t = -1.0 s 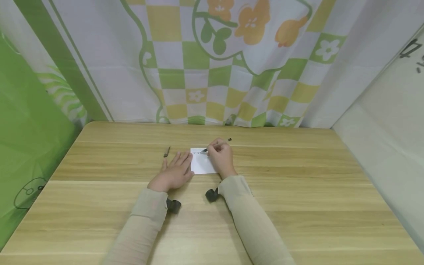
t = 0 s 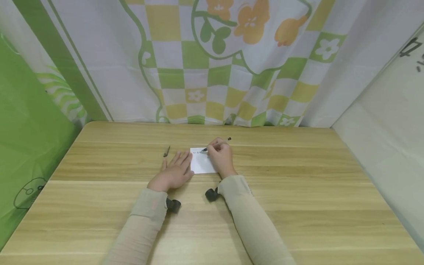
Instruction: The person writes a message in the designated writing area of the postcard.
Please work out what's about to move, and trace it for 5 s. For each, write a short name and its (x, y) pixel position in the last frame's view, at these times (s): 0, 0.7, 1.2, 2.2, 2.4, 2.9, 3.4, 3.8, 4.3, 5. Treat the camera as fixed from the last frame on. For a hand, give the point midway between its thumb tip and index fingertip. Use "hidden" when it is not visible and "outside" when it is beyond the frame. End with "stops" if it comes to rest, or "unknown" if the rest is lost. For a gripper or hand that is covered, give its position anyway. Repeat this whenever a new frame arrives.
clear pen with black grip: (215, 145) (216, 145) (216, 146) (216, 146) (217, 145) (218, 144) (221, 145) (228, 148) (232, 150) (231, 150)
right hand: (212, 148) (212, 148) (213, 148) (212, 148) (213, 148) (214, 147) (216, 145) (223, 146) (229, 149) (228, 149)

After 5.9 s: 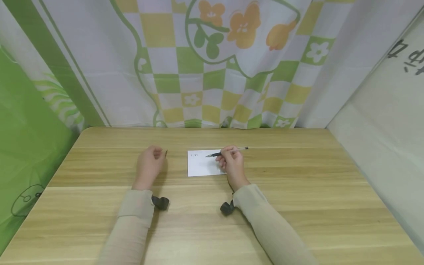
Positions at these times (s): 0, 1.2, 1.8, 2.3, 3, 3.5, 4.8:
dark pen cap: (166, 153) (169, 156) (178, 155) (191, 156) (199, 157) (201, 157) (202, 157)
left hand: (166, 151) (168, 155) (179, 155) (190, 157) (196, 158) stops

